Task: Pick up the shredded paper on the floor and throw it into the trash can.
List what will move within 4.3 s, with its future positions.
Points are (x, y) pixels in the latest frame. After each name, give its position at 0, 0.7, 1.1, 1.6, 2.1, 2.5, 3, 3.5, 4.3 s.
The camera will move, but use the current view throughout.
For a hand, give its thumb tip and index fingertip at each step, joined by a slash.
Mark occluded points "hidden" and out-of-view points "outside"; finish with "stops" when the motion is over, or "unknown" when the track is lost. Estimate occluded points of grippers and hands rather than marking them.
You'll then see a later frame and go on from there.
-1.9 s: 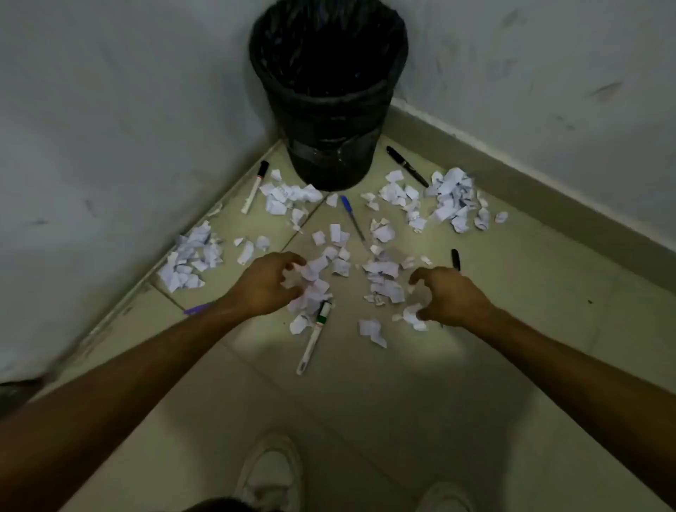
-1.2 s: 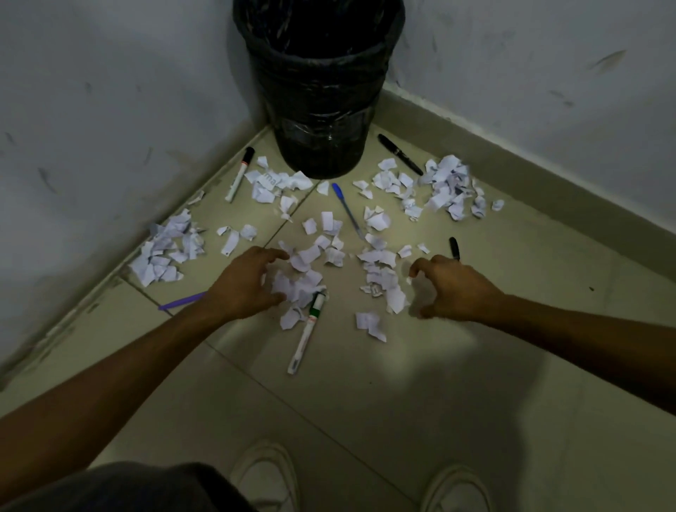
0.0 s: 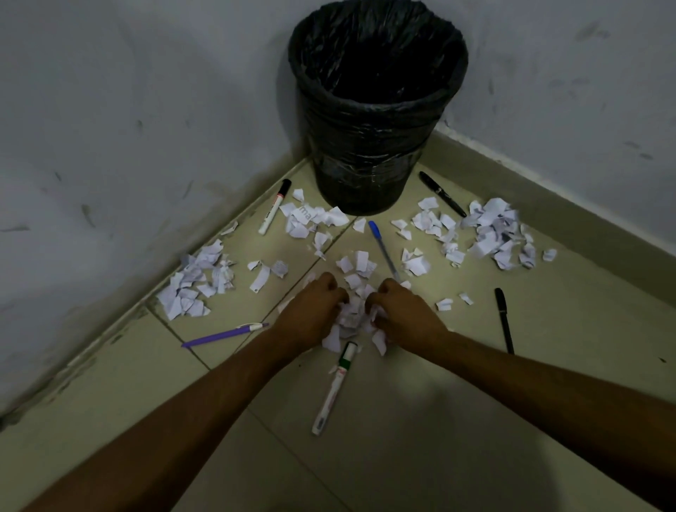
shredded white paper: (356, 309) (406, 31) (369, 85) (338, 306) (338, 306) (255, 286) (261, 290) (272, 256) (358, 57)
left hand: (338, 307)/(346, 297) (358, 39)/(367, 32) (340, 42)/(359, 35) (354, 60)/(372, 32) (232, 258)/(225, 238) (218, 298)/(213, 272) (234, 290)/(243, 265) (246, 245)/(246, 238) (356, 26)/(365, 23)
right hand: (372, 319)/(368, 309) (427, 28)/(434, 11) (380, 71)/(380, 55) (402, 35)/(395, 7) (336, 287)/(334, 240) (309, 307)/(305, 269) (302, 320)/(295, 305) (320, 258)/(318, 249) (393, 53)/(389, 40)

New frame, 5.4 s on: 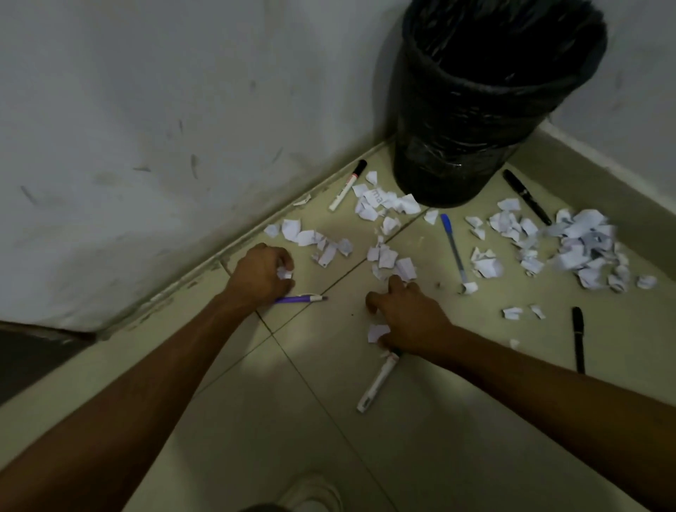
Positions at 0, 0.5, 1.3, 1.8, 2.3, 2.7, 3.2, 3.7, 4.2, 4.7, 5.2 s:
shredded white paper: (354, 264) (357, 261) (355, 264) (356, 277) (388, 246) (493, 30) (371, 299) (371, 299) (381, 287) (378, 289) (397, 297)
left hand: (293, 286)/(290, 273) (334, 269)/(311, 227) (316, 238)/(313, 218) (354, 287)/(344, 244) (379, 245)/(374, 252) (467, 24)/(469, 27) (481, 29)/(488, 21) (347, 273)/(337, 239) (349, 295)/(355, 269) (345, 269)/(338, 257) (391, 307)/(396, 279)
right hand: (377, 338)/(376, 305) (383, 292)/(395, 241) (368, 223)/(360, 198) (365, 284)/(367, 243) (404, 248)/(404, 245) (526, 16)/(534, 4) (524, 43)/(507, 39) (434, 242)/(424, 224) (392, 260)/(381, 247) (376, 264)/(366, 250) (445, 347)/(439, 309)

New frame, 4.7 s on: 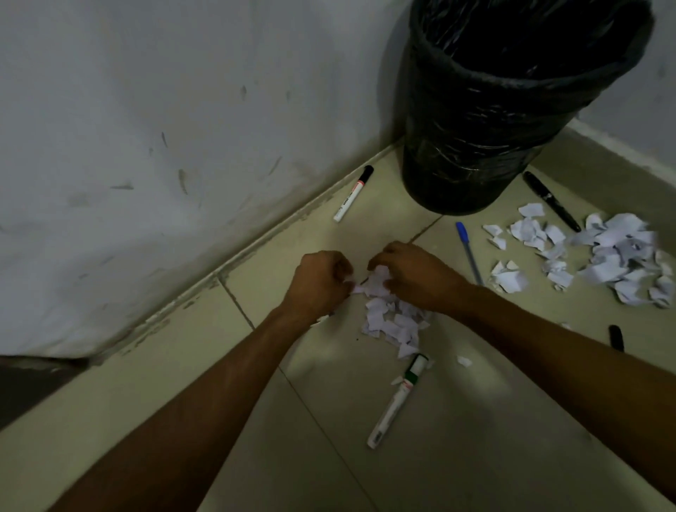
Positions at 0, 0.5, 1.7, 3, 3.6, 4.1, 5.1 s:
shredded white paper: (388, 308) (409, 320) (439, 324) (462, 333) (470, 353) (465, 335) (468, 316)
left hand: (351, 286)/(344, 272) (403, 330)/(408, 296) (425, 387)/(443, 341) (397, 402)/(399, 340) (448, 384)/(476, 303) (453, 332)/(455, 323) (488, 26)/(487, 15)
right hand: (385, 280)/(373, 264) (465, 373)/(457, 330) (581, 418)/(586, 394) (505, 322)/(489, 298) (474, 417)/(480, 333) (463, 343)/(461, 328) (542, 24)/(521, 27)

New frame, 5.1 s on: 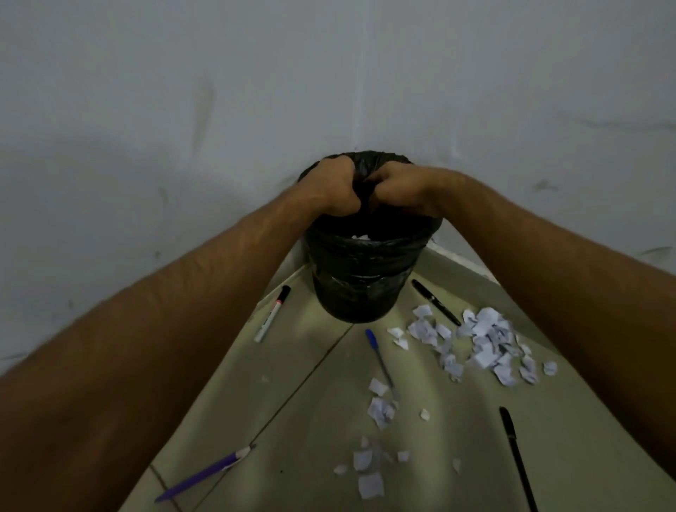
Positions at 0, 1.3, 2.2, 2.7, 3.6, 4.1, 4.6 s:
shredded white paper: (375, 428) (389, 422) (408, 403) (445, 389) (449, 392) (455, 396) (430, 399)
left hand: (348, 201)/(347, 192) (383, 452)/(388, 399) (384, 414)/(389, 384) (417, 373)/(420, 364) (406, 377)/(414, 367) (403, 389)/(413, 382) (352, 403)/(381, 393)
right hand: (380, 202)/(370, 200) (419, 378)/(404, 357) (427, 383)/(420, 359) (425, 343)/(419, 317) (473, 329)/(472, 314) (539, 363)/(537, 352) (460, 351)/(452, 341)

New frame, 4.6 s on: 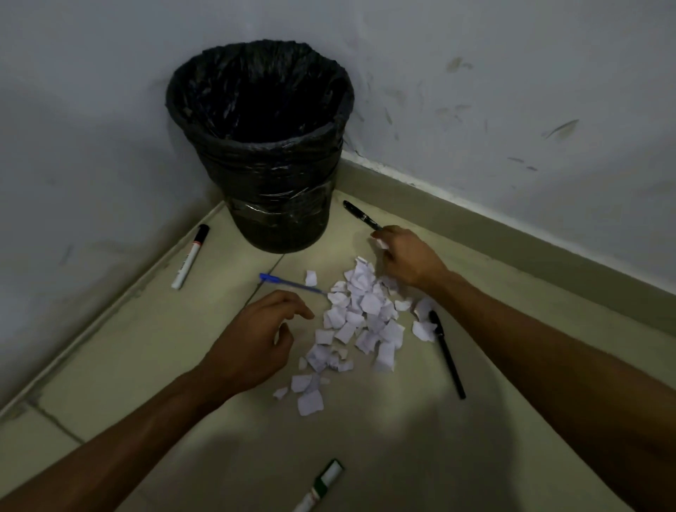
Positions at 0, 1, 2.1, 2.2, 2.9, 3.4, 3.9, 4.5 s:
shredded white paper: (359, 311) (351, 342) (353, 351) (351, 344) (257, 44) (316, 364) (325, 369) (330, 382)
left hand: (279, 329)/(307, 314) (249, 359)/(283, 333) (328, 356)/(336, 348) (326, 345)/(330, 341) (246, 65)/(235, 73) (228, 80)/(239, 82) (261, 324)/(266, 312) (260, 375)/(254, 330)
right hand: (391, 263)/(384, 255) (395, 322)/(387, 303) (366, 353)/(358, 341) (359, 345)/(358, 334) (264, 58)/(279, 52) (290, 59)/(285, 65) (340, 288)/(310, 269) (391, 326)/(371, 294)

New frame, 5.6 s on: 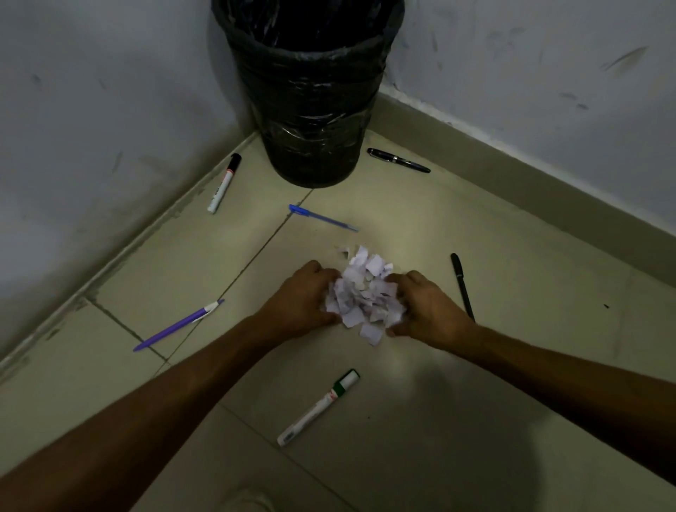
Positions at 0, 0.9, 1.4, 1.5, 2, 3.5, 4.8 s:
shredded white paper: (364, 296) (359, 273) outside outside outside (358, 279) (350, 311)
left hand: (344, 323)/(340, 278) (352, 276)/(340, 285) (312, 45)/(313, 57) outside (296, 22)/(287, 23) (338, 289)/(346, 256) (334, 327)/(324, 269)
right hand: (388, 339)/(386, 280) (374, 272)/(378, 273) (355, 25)/(361, 17) outside (319, 37)/(297, 11) (390, 283)/(375, 275) (374, 325)/(366, 296)

